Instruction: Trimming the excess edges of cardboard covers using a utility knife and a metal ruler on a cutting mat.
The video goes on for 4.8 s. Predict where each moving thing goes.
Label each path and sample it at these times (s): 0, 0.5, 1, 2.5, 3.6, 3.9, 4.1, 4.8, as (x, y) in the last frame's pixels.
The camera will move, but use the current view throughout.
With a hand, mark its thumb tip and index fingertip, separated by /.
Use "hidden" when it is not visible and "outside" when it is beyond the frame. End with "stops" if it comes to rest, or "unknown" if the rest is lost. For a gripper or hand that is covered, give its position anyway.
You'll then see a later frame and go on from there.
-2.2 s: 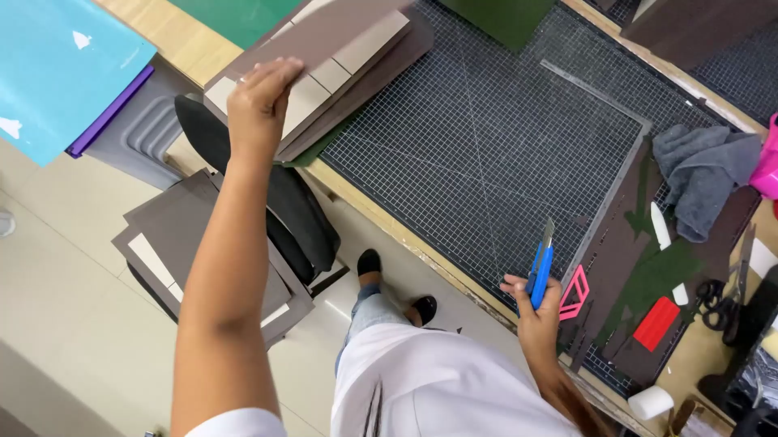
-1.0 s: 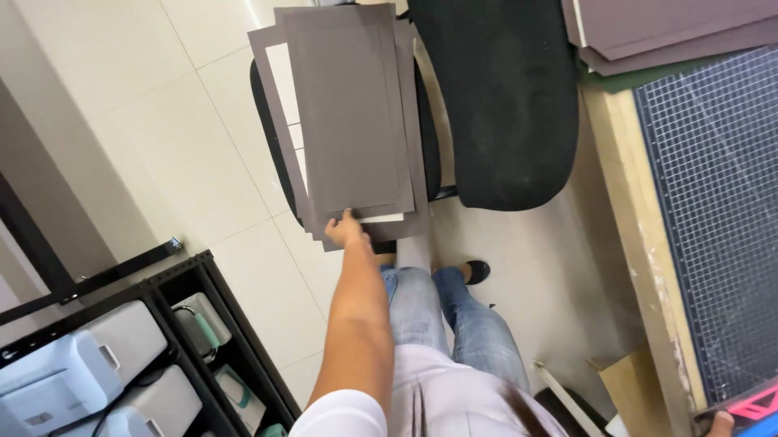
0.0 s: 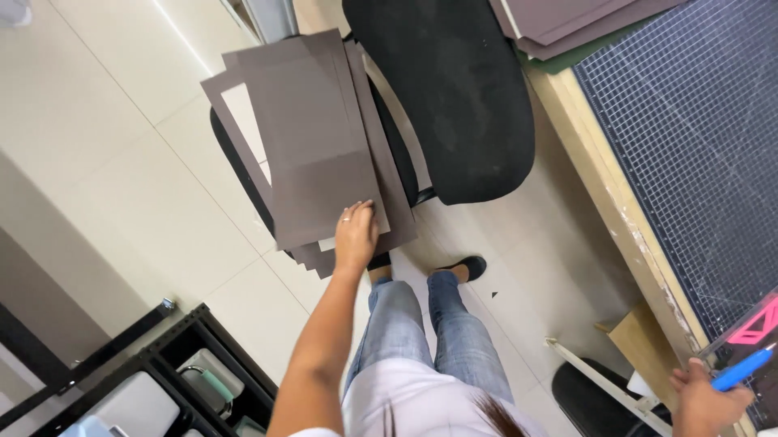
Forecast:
blue utility knife: (744, 369) (743, 364) (738, 354) (687, 322) outside outside outside (733, 330)
metal L-shaped ruler: (735, 331) (735, 331) (735, 331) outside outside outside outside outside
brown cover with cream panels: (309, 140) (494, 122) (772, 96) (760, 133) (734, 135) (728, 135) (721, 135) (711, 132)
right hand: (694, 360)/(721, 377) (703, 355)/(721, 379) (707, 350)/(718, 368) (663, 320)/(678, 331) outside outside outside (721, 347)/(737, 326)

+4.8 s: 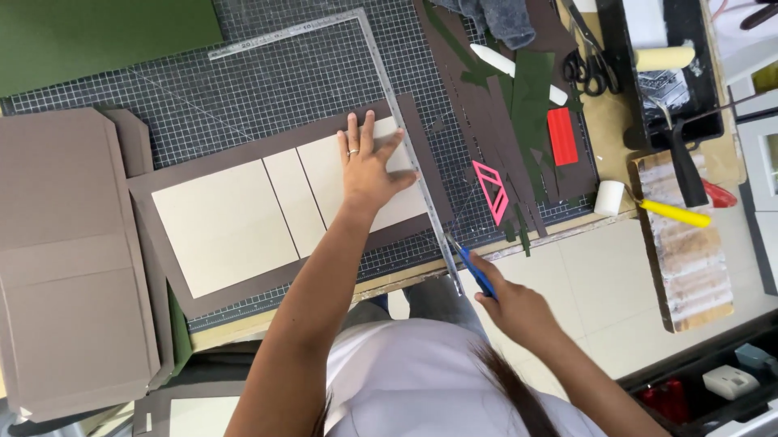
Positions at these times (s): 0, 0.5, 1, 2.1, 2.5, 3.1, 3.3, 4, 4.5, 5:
blue utility knife: (473, 268) (494, 170) (323, 145) (480, 253) (497, 247) (465, 256) (460, 260) (418, 138) (400, 124) (432, 209)
metal L-shaped ruler: (396, 112) (396, 112) (396, 112) (412, 154) (398, 104) (384, 107) stops
brown cover with cream panels: (295, 203) (297, 204) (295, 204) (236, 257) (287, 204) stops
short brown offcut strip: (428, 164) (469, 162) (471, 171) (471, 171) (471, 171) (471, 171) (471, 171) hidden hidden hidden
left hand: (420, 178)/(403, 133) (308, 240)/(286, 216) (224, 330)/(200, 336) (207, 215)/(181, 172) (293, 160)/(284, 125) (415, 174)/(400, 130) (418, 172)/(400, 130) (414, 179)/(393, 134) stops
right hand: (478, 297)/(473, 257) (485, 199)/(498, 157) (351, 157)/(338, 134) (457, 283)/(471, 273) (469, 272)/(475, 257) (451, 278)/(455, 259) (449, 280)/(452, 261) (420, 169)/(427, 128) (405, 154)/(397, 108) (440, 239)/(432, 198)

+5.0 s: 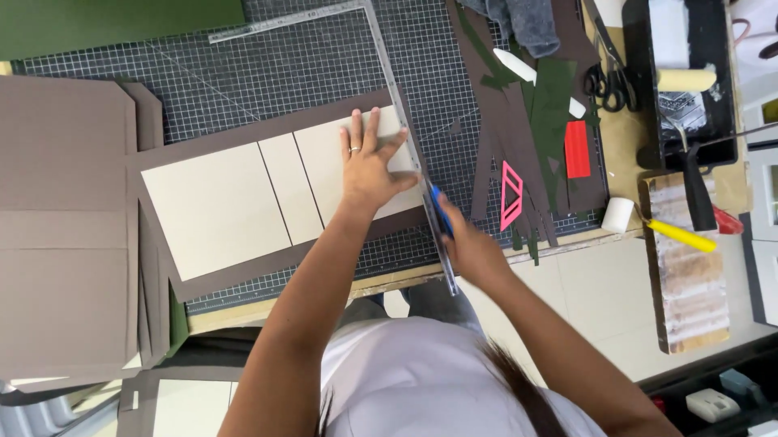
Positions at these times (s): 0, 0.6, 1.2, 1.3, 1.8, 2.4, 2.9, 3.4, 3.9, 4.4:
blue utility knife: (440, 209) (449, 182) (464, 257) (469, 253) (508, 235) (486, 242) (475, 250) (456, 258) (475, 251) (423, 59)
metal L-shaped ruler: (397, 100) (396, 103) (399, 104) (397, 106) (411, 97) (403, 94) (417, 88) (409, 89) stops
brown cover with cream panels: (291, 189) (287, 188) (295, 189) (293, 191) (306, 167) (360, 149) stops
short thin brown offcut strip: hidden (424, 134) (474, 166) (474, 166) (474, 166) (474, 166) (474, 166) (474, 166) (474, 166) hidden
left hand: (419, 180)/(406, 130) (395, 186)/(372, 142) (194, 294)/(162, 309) (200, 294)/(173, 303) (202, 217)/(193, 212) (294, 68)/(250, 37) (426, 116)/(416, 76) (421, 120)/(412, 79) (417, 120)/(406, 76) (411, 130)/(402, 77)
right hand: (446, 239)/(441, 198) (455, 216)/(453, 172) (450, 290)/(467, 281) (453, 287)/(469, 276) (491, 268)/(490, 250) (467, 269)/(470, 252) (455, 276)/(457, 265) (442, 276)/(449, 273) (453, 271)/(461, 267) (419, 92)/(432, 48)

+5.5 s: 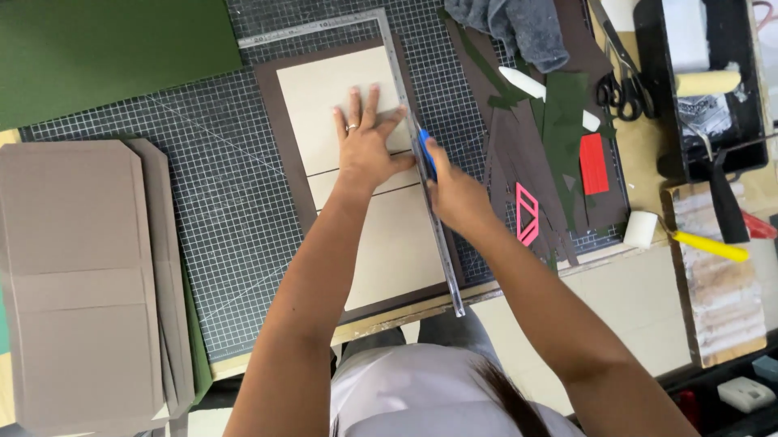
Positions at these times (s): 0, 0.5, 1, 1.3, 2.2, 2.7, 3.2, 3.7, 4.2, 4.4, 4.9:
blue utility knife: (424, 151) (465, 297) (468, 236) (510, 203) (459, 156) (388, 226) (486, 218) (525, 247) (518, 254) (517, 252) (508, 258)
metal L-shaped ruler: (407, 117) (411, 123) (410, 121) (408, 117) (427, 112) (452, 99) stops
brown cover with cream panels: (362, 183) (365, 181) (361, 179) (363, 178) (361, 189) (358, 187) (327, 230) (324, 233) (364, 173) (364, 172) (364, 156)
long brown offcut strip: hidden (431, 167) (433, 165) (496, 162) stops
left hand: (415, 161)/(404, 107) (414, 160)/(405, 108) (414, 159)/(404, 108) (363, 197)/(347, 163) (348, 333)/(324, 306) (333, 354)/(315, 341) (307, 364)/(292, 371) (202, 277)/(183, 248) (345, 93)/(325, 36) (398, 176)/(377, 136) (405, 164)/(389, 123)
right hand: (429, 182)/(430, 140) (472, 329)/(473, 290) (470, 271)/(477, 230) (499, 233)/(514, 196) (461, 183)/(476, 172) (413, 241)/(412, 216) (475, 242)/(492, 242) (508, 271)/(529, 268) (510, 277)/(527, 270) (512, 280)/(526, 268) (504, 278)/(521, 266)

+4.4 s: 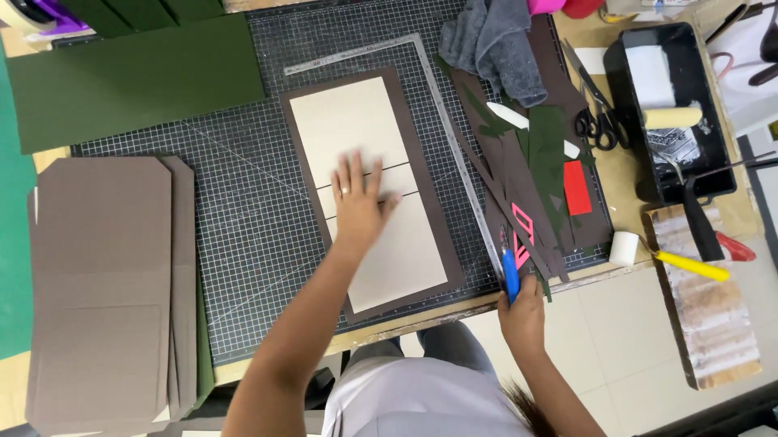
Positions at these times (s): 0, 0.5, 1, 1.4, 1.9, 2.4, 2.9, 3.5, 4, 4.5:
blue utility knife: (509, 269) (501, 276) (511, 286) (530, 290) (513, 284) (491, 264) (467, 249) (465, 251) (463, 248) (439, 123)
metal L-shaped ruler: (447, 127) (447, 127) (447, 127) (451, 130) (444, 129) (417, 108) (414, 115) (408, 115) (406, 113) (410, 120)
left hand: (397, 195)/(379, 159) (404, 184)/(390, 148) (420, 180)/(411, 144) (421, 180)/(413, 146) (423, 182)/(414, 148) (435, 169)/(428, 137) (436, 181)/(430, 145) (429, 167)/(419, 124) (425, 174)/(413, 127) (419, 178)/(409, 127)
right hand: (505, 296)/(519, 285) (498, 294)/(513, 283) (502, 306)/(517, 299) (498, 304)/(518, 299) (489, 307)/(508, 295) (449, 282)/(472, 271) (450, 276)/(464, 263) (450, 277)/(464, 261) (448, 278)/(462, 263) (434, 147)/(449, 114)

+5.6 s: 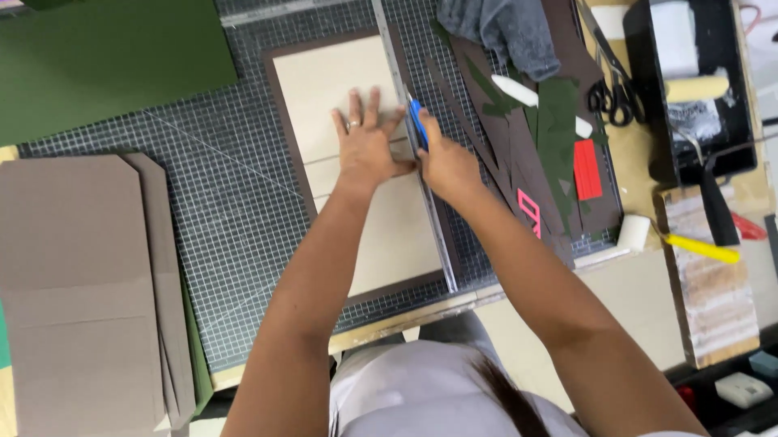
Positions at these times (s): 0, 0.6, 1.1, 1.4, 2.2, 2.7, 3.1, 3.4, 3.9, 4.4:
blue utility knife: (418, 121) (467, 300) (565, 228) (542, 194) (498, 140) (421, 81) (414, 106) (434, 146) (429, 185) (419, 187)
metal L-shaped ruler: (401, 91) (407, 103) (410, 96) (456, 105) stops
brown cover with cream panels: (359, 169) (360, 167) (357, 169) (357, 169) (336, 225) (332, 219) (320, 230) (300, 237) stops
pink corner cutting jig: (530, 214) (530, 214) (530, 214) (526, 225) (469, 182) (406, 125) (403, 140) (395, 160) stops
long brown offcut strip: hidden (433, 149) (430, 163) (446, 182) (443, 191) stops
left hand: (419, 168)/(403, 108) (420, 168)/(406, 109) (439, 170)/(422, 108) (460, 178)/(457, 151) (398, 297)/(394, 284) (409, 139)/(400, 113) (410, 153)/(400, 124) (403, 170)/(392, 143) stops
right hand: (419, 153)/(422, 113) (468, 334)/(473, 291) (546, 252)/(569, 253) (535, 220)/(555, 210) (478, 173)/(502, 154) (417, 116)/(433, 95) (417, 136)/(424, 116) (426, 178)/(436, 161) (431, 212)/(430, 169) (431, 222)/(423, 183)

